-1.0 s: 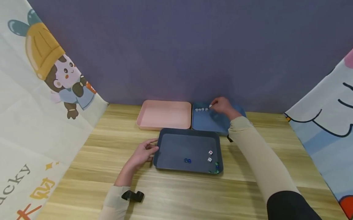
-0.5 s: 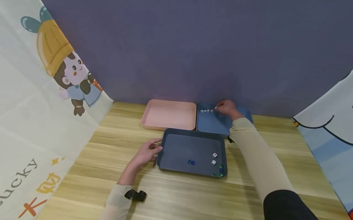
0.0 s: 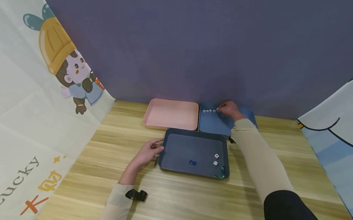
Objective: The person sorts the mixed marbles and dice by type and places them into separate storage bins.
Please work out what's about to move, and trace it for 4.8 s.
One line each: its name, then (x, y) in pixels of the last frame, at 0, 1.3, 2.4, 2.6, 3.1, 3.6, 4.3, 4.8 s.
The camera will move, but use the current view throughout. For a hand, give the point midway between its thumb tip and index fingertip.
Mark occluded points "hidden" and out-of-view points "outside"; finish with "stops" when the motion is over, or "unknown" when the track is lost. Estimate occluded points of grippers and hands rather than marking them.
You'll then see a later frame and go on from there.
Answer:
white die: (216, 156) (216, 156) (216, 156) hidden hidden hidden (217, 140) (220, 125)
right hand: (221, 109) (222, 120) (219, 156) (220, 159) (219, 155) (219, 152) (219, 142) (222, 126)

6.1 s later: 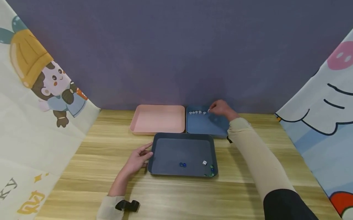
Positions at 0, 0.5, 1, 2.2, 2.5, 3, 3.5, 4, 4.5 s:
white die: (205, 163) (205, 163) (205, 163) hidden hidden hidden (199, 152) (197, 132) (206, 121)
right hand: (212, 110) (213, 113) (208, 114) (206, 162) (206, 164) (205, 162) (201, 153) (198, 135) (207, 121)

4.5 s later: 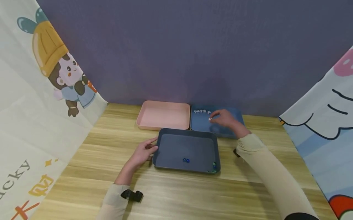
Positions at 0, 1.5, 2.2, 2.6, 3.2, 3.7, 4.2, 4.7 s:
white die: (210, 119) (218, 115) stops
right hand: (212, 120) (222, 111) (222, 113) (221, 122) (217, 142) (218, 149) stops

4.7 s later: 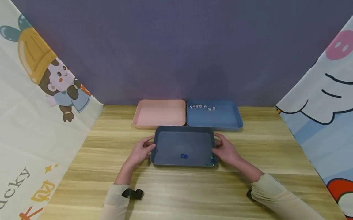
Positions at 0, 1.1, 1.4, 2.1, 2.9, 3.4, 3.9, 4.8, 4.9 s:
blue marble: (186, 156) (186, 156) (186, 156) (186, 156) (185, 156) (185, 148) (181, 132) (180, 116) (179, 114)
left hand: (156, 141) (155, 141) (161, 137) (187, 152) (187, 158) (187, 150) (183, 134) (182, 118) (181, 116)

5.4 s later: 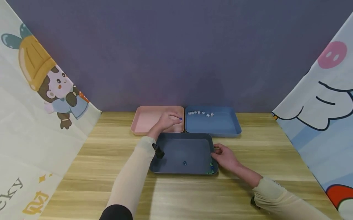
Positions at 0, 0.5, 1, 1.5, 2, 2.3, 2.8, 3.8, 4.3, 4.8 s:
blue marble: (180, 119) (181, 128) stops
dark teal marble: (185, 163) (185, 163) (185, 163) (185, 163) (185, 163) (185, 163) (185, 163) (186, 163) (188, 158) (189, 143)
left hand: (183, 120) (184, 120) (186, 121) (193, 132) (193, 152) (189, 160) (187, 165) (188, 164) (190, 157) (191, 144)

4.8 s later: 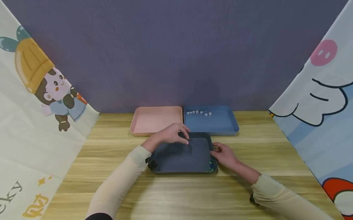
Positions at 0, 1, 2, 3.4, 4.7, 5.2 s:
dark teal marble: (189, 142) (180, 123) hidden (182, 129) (182, 129) hidden
green marble: (211, 162) (211, 162) (211, 162) hidden (198, 153) (184, 136)
left hand: (190, 143) (182, 124) (183, 125) (211, 164) (200, 156) (186, 137)

